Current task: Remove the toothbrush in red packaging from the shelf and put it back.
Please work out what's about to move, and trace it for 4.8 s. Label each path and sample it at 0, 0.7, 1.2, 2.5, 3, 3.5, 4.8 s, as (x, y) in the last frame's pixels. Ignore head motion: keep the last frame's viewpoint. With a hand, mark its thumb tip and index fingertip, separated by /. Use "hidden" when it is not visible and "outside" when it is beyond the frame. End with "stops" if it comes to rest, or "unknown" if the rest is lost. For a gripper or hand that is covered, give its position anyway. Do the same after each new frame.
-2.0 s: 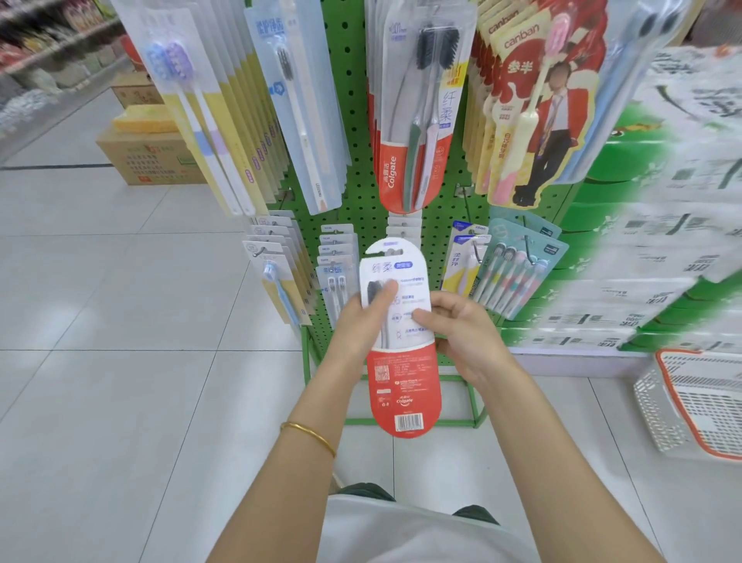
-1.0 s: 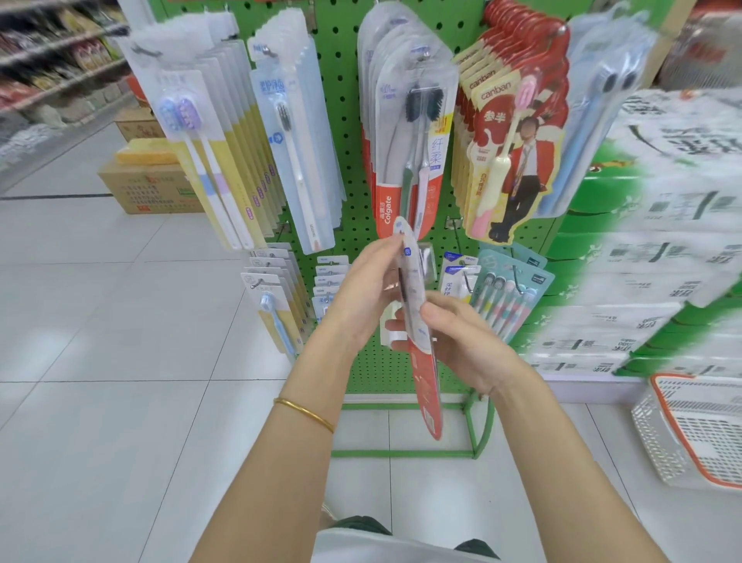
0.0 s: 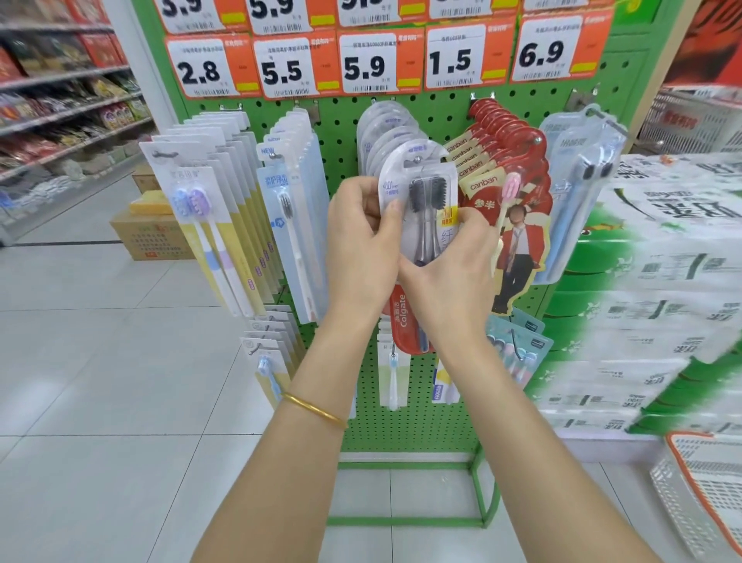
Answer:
red Colgate toothbrush pack: (419, 247) (411, 236) (409, 231) (402, 236) stops
red Colgate toothbrush pack: hidden hidden hidden (353, 195) (341, 220) (339, 259) (357, 404)
left hand: (395, 194)/(390, 188) (384, 197)/(374, 192) (364, 152)/(358, 129) (351, 105)/(351, 105) (333, 122)/(350, 112) (319, 177)/(346, 154) (339, 332)/(304, 301)
right hand: (384, 235)/(457, 207) (382, 236)/(454, 208) (423, 206)/(446, 158) (415, 162)/(411, 145) (415, 173)/(413, 149) (418, 220)/(410, 207) (364, 358)/(368, 385)

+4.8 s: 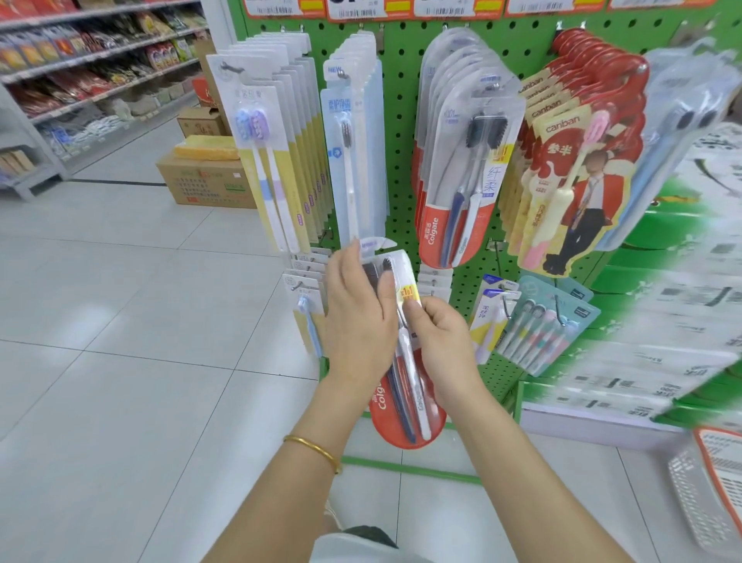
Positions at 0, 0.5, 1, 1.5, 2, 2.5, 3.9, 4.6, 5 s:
red Colgate toothbrush pack: (397, 342) (404, 345) (403, 347) (383, 344) (390, 351) (385, 360) (494, 209) (478, 180) (471, 176)
left hand: (387, 270)/(353, 238) (412, 370)/(389, 323) (432, 414)/(391, 324) (413, 403)/(388, 334) (400, 378)/(394, 347) (372, 307)/(374, 310) (478, 143)/(494, 133) (459, 114)/(451, 110) (451, 117)/(445, 112)
right hand: (407, 300)/(407, 328) (419, 305)/(413, 327) (416, 316)/(417, 335) (398, 318)/(383, 323) (398, 335)/(395, 330) (402, 340)/(394, 338) (448, 197)/(551, 144) (438, 161)/(541, 116) (433, 167)/(527, 122)

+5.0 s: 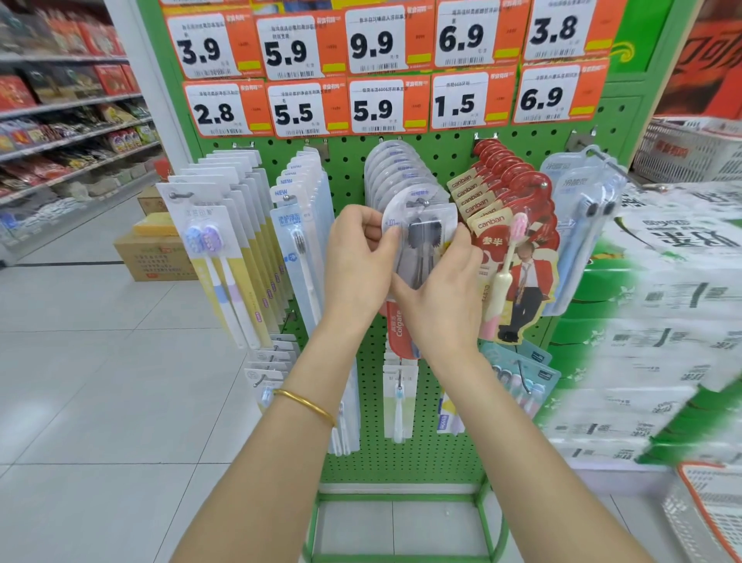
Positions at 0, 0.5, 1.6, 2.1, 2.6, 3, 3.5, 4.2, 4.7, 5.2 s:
red Colgate toothbrush pack: hidden hidden (361, 219) (352, 250) (355, 286) (356, 286) (402, 417) (468, 433) (465, 422) (439, 422)
left hand: (393, 223)/(387, 220) (379, 198)/(375, 180) (358, 136)/(364, 138) (341, 160)/(336, 145) (326, 201)/(337, 208) (299, 252)/(303, 241) (372, 319)/(371, 317) (481, 465)/(449, 370) (482, 535)/(446, 409) (426, 499)/(436, 427)
right hand: (383, 264)/(461, 220) (415, 249)/(474, 203) (414, 213)/(428, 185) (409, 255)/(405, 221) (399, 301)/(396, 264) (385, 315)/(389, 283) (410, 374)/(417, 402) (483, 385)/(474, 388) (479, 387)/(471, 388) (458, 404)/(463, 401)

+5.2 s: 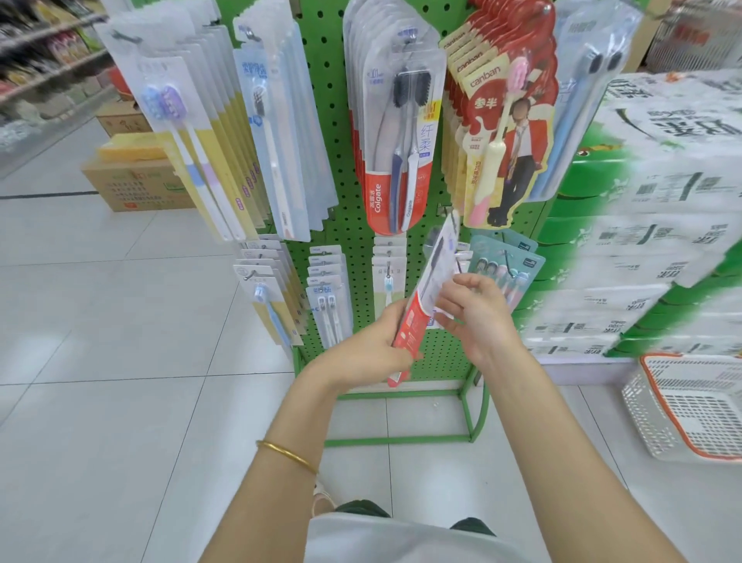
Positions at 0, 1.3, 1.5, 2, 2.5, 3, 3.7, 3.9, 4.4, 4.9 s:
red Colgate toothbrush pack: (425, 298) (421, 263) (439, 215) (417, 138) (410, 133) (405, 125) (394, 125) stops
left hand: (412, 360)/(422, 302) (418, 160)/(427, 161) (411, 109)/(418, 109) (387, 72)/(394, 63) (379, 71)/(380, 55) (376, 71)/(373, 63) outside outside outside outside
right hand: (444, 282)/(449, 280) (424, 253)/(389, 238) (403, 231)/(428, 183) (369, 143)/(457, 106) (364, 135)/(449, 104) (374, 137)/(449, 102) (401, 30)/(406, 14) (405, 19)/(405, 14) (403, 26)/(395, 29) (404, 29)/(394, 29)

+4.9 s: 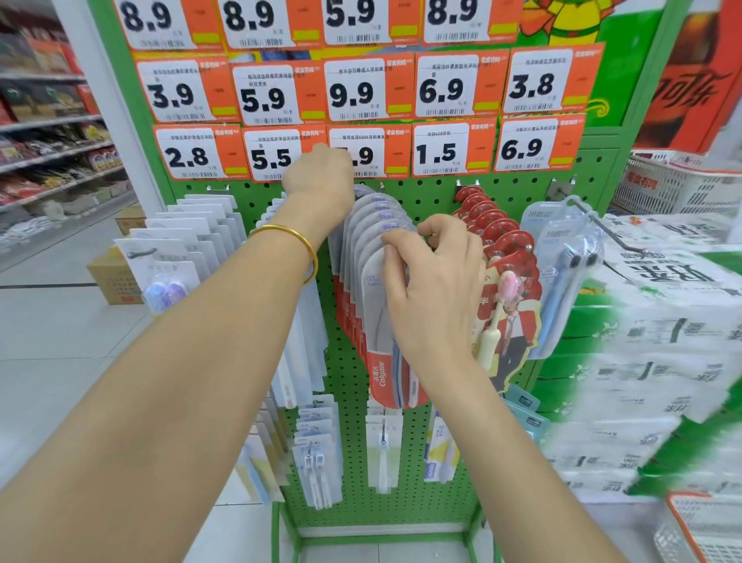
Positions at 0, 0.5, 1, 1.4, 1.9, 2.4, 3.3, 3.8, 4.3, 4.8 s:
red Colgate toothbrush pack: (339, 261) (333, 272) (327, 319) (329, 423) (430, 516) (470, 481) (471, 472) (433, 506) (440, 488) (426, 358)
left hand: (334, 185)/(332, 173) (326, 190)/(334, 174) (310, 216)/(325, 210) (291, 334)/(287, 302) (404, 407)/(378, 368) (493, 545)/(459, 445) outside/(461, 519) (436, 420)/(419, 401) (436, 402)/(434, 371) (379, 312)/(382, 296)
right hand: (400, 246)/(391, 242) (400, 251)/(394, 236) (407, 285)/(408, 253) (394, 382)/(388, 353) (443, 450)/(425, 471) (503, 432)/(485, 444) (484, 454)/(487, 435) (452, 483)/(446, 453) (469, 506)/(412, 435) (379, 363)/(456, 314)

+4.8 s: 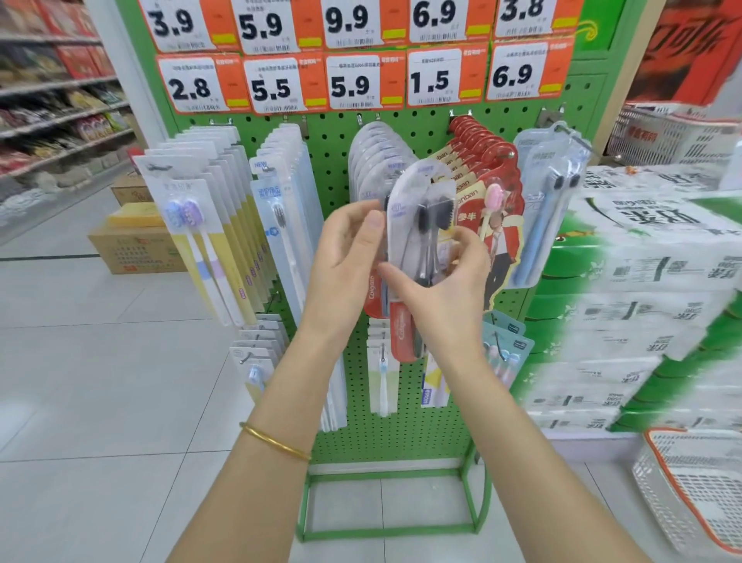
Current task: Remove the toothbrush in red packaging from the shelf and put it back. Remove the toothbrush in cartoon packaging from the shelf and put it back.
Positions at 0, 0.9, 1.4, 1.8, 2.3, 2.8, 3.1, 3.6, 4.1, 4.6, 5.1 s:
red Colgate toothbrush pack: (419, 259) (398, 242) (392, 245) (393, 246) (384, 233) (392, 234) (390, 237) (387, 233) (394, 214) stops
left hand: (376, 211)/(379, 203) (376, 197)/(388, 182) (368, 188)/(374, 174) (366, 187)/(366, 176) (365, 183)/(362, 174) (364, 193)/(361, 187) (362, 197)/(360, 191) (362, 193)/(353, 179) (417, 238)/(418, 209) (438, 249)/(456, 229) (412, 227)/(401, 200)
right hand: (377, 264)/(446, 225) (361, 237)/(437, 216) (407, 202)/(437, 168) (402, 170)/(400, 166) (404, 165)/(404, 173) (403, 169)/(402, 174) (401, 173)/(401, 169) (408, 180)/(412, 162) (495, 229)/(507, 213) (449, 221)/(529, 184) (482, 218)/(533, 191)

